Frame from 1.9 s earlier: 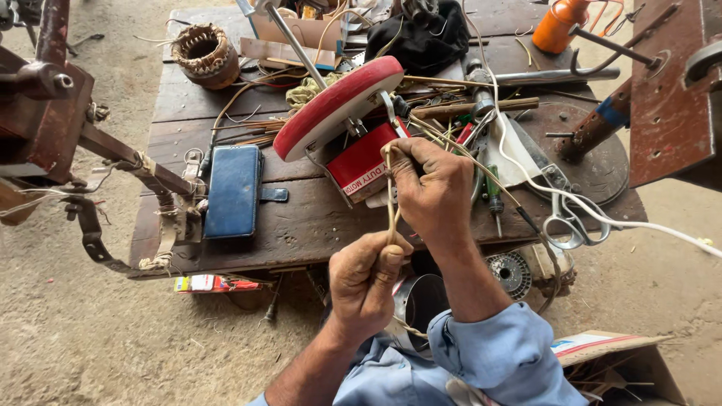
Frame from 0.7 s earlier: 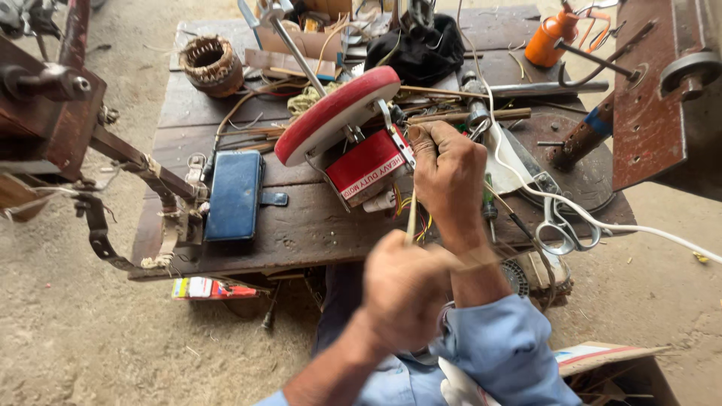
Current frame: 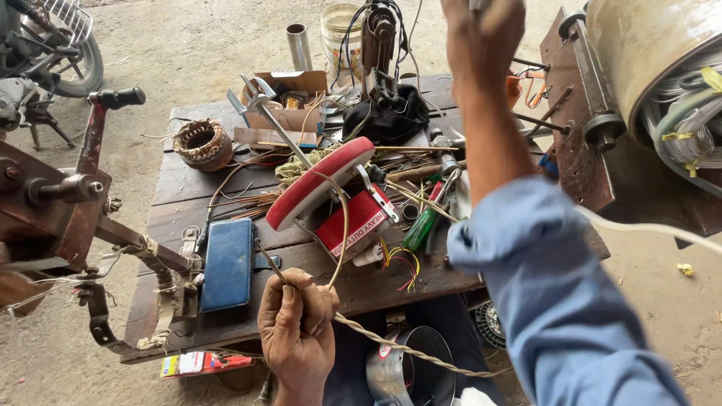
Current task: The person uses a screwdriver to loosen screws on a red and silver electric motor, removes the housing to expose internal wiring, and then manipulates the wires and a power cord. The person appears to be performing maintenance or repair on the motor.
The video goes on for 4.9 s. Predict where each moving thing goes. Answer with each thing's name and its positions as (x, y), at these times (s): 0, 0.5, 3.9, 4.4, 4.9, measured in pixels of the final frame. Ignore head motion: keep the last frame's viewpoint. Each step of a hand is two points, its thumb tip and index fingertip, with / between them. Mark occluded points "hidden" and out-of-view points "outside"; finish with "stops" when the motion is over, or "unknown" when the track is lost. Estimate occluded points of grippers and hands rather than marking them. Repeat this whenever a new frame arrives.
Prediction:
beige twisted power cord: (344, 321) (328, 322) (329, 242) (332, 241) (337, 250)
left hand: (287, 289)/(308, 279) (267, 294)/(288, 282) (262, 142)/(284, 134) (263, 138)/(284, 130) (265, 144)/(290, 138)

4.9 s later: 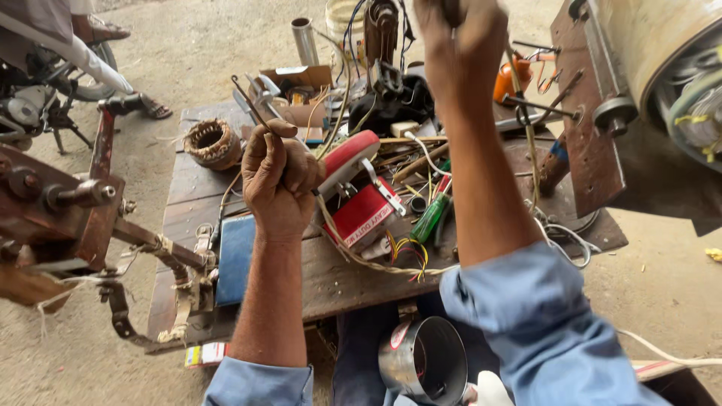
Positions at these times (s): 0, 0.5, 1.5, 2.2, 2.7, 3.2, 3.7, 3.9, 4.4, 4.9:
beige twisted power cord: (342, 242) (390, 339) (418, 354) stops
left hand: (266, 140)/(291, 133) (334, 247)/(358, 247) (392, 324)/(390, 335) (397, 322)/(395, 335) stops
right hand: (411, 4)/(411, 17) (418, 180)/(414, 158) (453, 295)/(458, 296) (448, 295)/(455, 296) (445, 293)/(451, 293) (446, 294)/(453, 294) (449, 294)/(456, 293) (451, 296)/(458, 294) (444, 297)/(451, 295) (440, 296)/(448, 294)

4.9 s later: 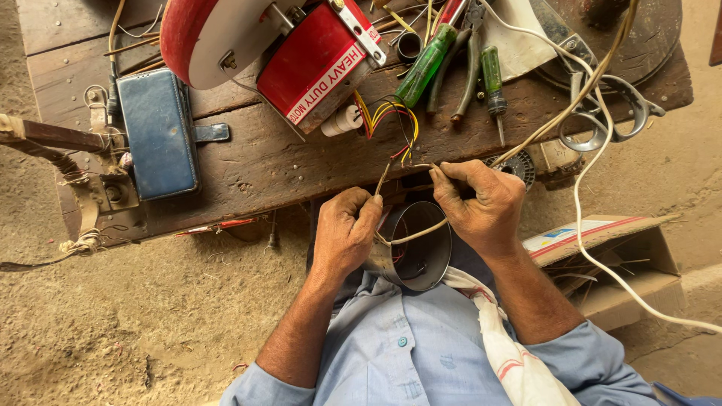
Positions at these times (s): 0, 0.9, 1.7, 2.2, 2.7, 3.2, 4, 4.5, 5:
beige twisted power cord: (397, 241) (396, 243) (392, 244) (394, 244) (395, 240) (410, 246) (350, 208) (332, 213) (333, 217)
left hand: (377, 199)/(373, 217) (378, 200)/(375, 218) (378, 200)/(376, 217) (378, 200)/(376, 217) (361, 222)/(369, 235) (378, 258)/(360, 248) (330, 217)/(308, 221) (313, 219)/(292, 223) (318, 222)/(297, 226)
right hand: (432, 172)/(442, 168) (424, 173)/(435, 168) (421, 173)/(434, 168) (420, 176)/(432, 169) (454, 184)/(461, 177) (482, 223)/(489, 203) outside unknown

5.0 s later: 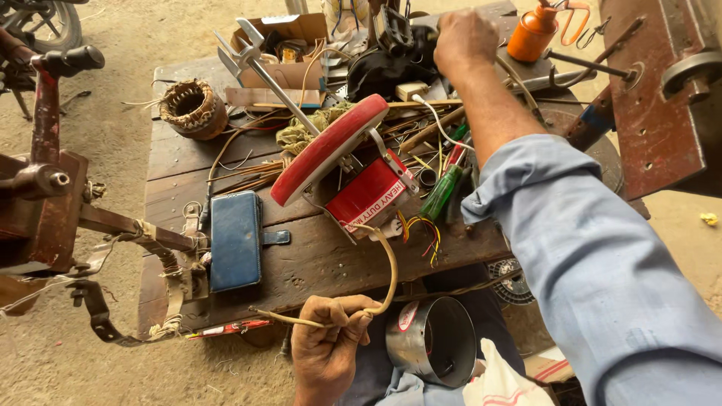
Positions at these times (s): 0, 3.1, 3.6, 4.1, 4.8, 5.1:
beige twisted power cord: (375, 311) (379, 303) (381, 293) (410, 273) (394, 269) (401, 303)
left hand: (362, 316)/(344, 319) (366, 311)/(346, 314) (369, 301)/(345, 295) (364, 235)/(349, 231) (199, 69)/(211, 75) (309, 132)/(295, 110)

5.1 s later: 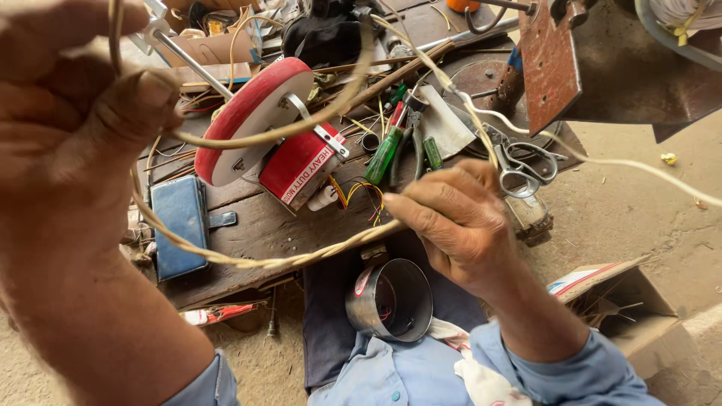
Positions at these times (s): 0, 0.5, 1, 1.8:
beige twisted power cord: (305, 258) (315, 193) (191, 141) (102, 169)
left hand: (157, 87)/(146, 66) (291, 223)/(291, 211) outside/(34, 298) (131, 328)/(159, 310)
right hand: (400, 218)/(388, 202) (352, 137)/(343, 112) outside outside

